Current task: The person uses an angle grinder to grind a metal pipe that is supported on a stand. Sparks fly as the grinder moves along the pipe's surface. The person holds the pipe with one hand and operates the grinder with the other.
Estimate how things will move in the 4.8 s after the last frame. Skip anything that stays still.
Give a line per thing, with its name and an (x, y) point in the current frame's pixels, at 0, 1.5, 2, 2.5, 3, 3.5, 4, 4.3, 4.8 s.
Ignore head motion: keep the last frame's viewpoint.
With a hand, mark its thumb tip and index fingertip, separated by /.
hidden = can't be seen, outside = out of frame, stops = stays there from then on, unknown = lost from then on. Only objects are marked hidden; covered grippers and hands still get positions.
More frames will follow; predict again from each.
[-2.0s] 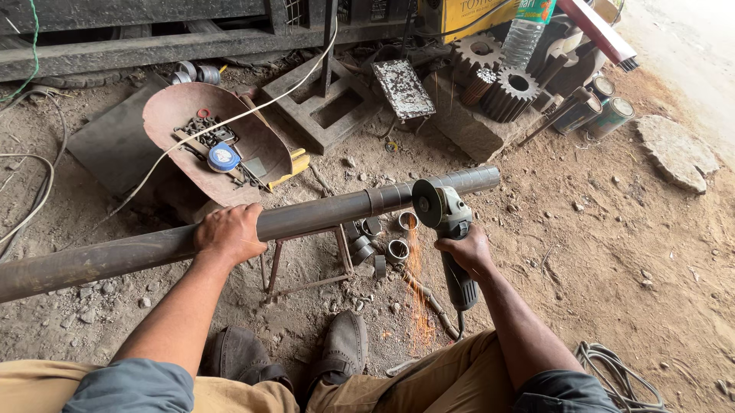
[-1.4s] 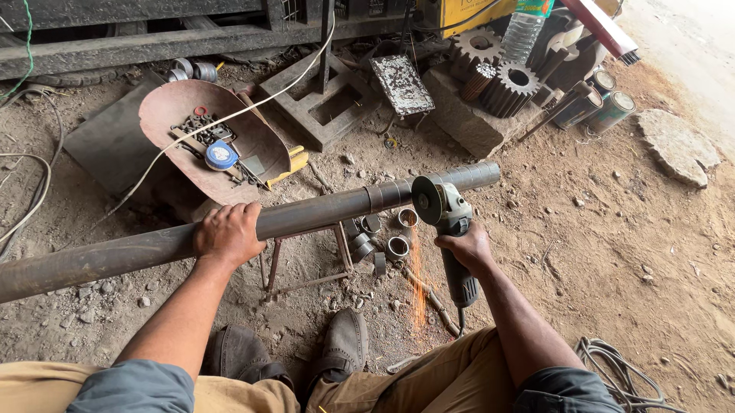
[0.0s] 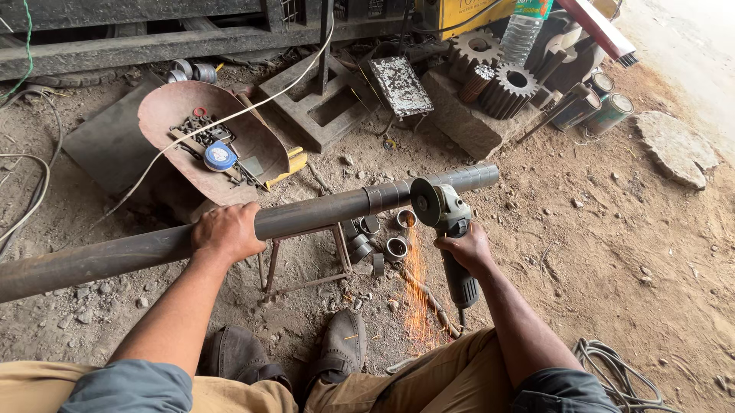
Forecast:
left hand: (256, 241)/(249, 218) (262, 247)/(255, 218) (261, 242)/(252, 219) (264, 248)/(253, 211) (263, 246)/(253, 210) (266, 244)/(256, 202) (256, 244)/(258, 211) stops

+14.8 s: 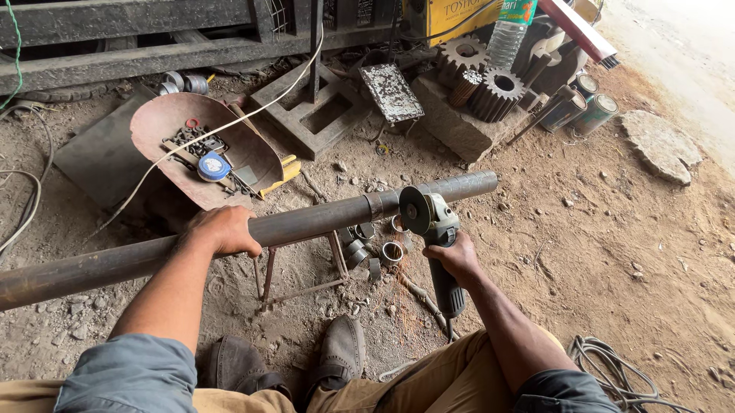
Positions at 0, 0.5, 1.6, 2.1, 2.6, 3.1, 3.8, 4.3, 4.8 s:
left hand: (253, 255)/(250, 231) (254, 255)/(252, 227) (254, 250)/(247, 224) (258, 251)/(248, 217) (253, 253)/(250, 224) (252, 254)/(250, 222) (252, 253)/(251, 217) (256, 256)/(250, 213) (261, 255)/(248, 225)

